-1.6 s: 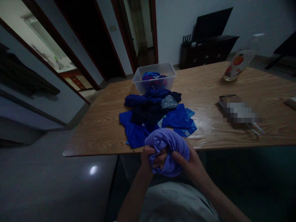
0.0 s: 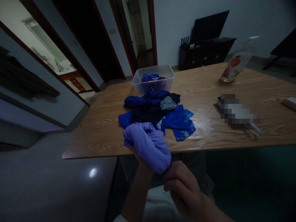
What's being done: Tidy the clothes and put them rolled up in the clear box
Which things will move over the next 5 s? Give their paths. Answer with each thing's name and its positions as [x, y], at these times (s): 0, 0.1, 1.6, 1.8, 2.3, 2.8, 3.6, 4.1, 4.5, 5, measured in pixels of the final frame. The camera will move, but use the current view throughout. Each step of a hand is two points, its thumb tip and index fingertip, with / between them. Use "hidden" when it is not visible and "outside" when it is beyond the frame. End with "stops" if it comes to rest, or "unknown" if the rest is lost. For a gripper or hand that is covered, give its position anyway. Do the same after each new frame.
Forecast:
blue shirt with white print: [169, 123] [169, 123] [169, 123] [169, 123] [154, 126] [162, 131] [159, 131] [169, 135] [168, 137] [168, 141]
black garment with patterned patch: [151, 112] [151, 112] [158, 109] [158, 110] [157, 106] [150, 96] [148, 95] stops
light blue garment: hidden hidden hidden hidden hidden [149, 116] [135, 93] [129, 112] stops
right hand: [174, 185]/[168, 191] [171, 183]/[167, 192] [164, 178]/[166, 180] [175, 167]/[170, 170] [185, 132]/[182, 133] [231, 140]/[220, 139] [187, 141]/[185, 141] [200, 145]/[192, 134] [191, 144]/[187, 142] [195, 136]/[194, 135]

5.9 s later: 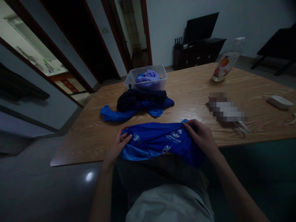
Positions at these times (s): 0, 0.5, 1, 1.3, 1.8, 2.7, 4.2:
left hand: [132, 135]/[130, 126] [139, 132]/[137, 127] [145, 124]/[145, 121] [145, 124]/[145, 120] [158, 142]/[154, 132] [156, 132]/[156, 132] [158, 134]/[156, 134]
right hand: [185, 124]/[185, 124] [173, 135]/[171, 135] [153, 142]/[153, 135] [154, 141]/[153, 131] [162, 136]/[158, 126] [159, 132]/[161, 133] [160, 135]/[159, 135]

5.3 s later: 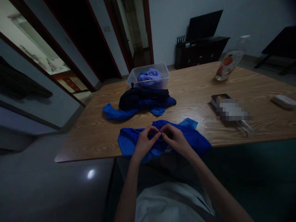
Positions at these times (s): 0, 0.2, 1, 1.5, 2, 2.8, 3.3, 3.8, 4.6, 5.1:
right hand: [162, 133]/[162, 133] [162, 134]/[162, 133] [161, 132]/[162, 132] [161, 133]/[162, 133] [161, 134]/[162, 133] [160, 136]/[160, 137] [159, 136]/[159, 139] [160, 136]/[159, 138] [161, 135]/[160, 136] [161, 135]/[161, 134]

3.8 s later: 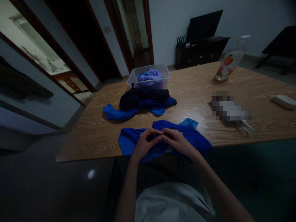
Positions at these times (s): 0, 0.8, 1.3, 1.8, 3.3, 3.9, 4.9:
right hand: [160, 136]/[159, 138] [161, 135]/[161, 136] [162, 135]/[162, 134] [162, 135]/[162, 134] [162, 135]/[162, 133] [164, 136]/[163, 135] [162, 134]/[161, 133]

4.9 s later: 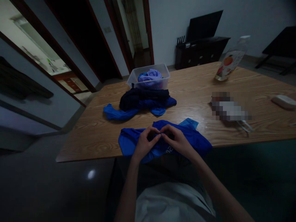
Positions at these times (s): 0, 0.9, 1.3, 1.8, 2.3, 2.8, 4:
left hand: [160, 135]/[159, 133] [160, 136]/[158, 133] [161, 135]/[159, 133] [160, 136]/[158, 134] [157, 136]/[156, 135] [156, 138]/[154, 137] [155, 139]/[154, 138]

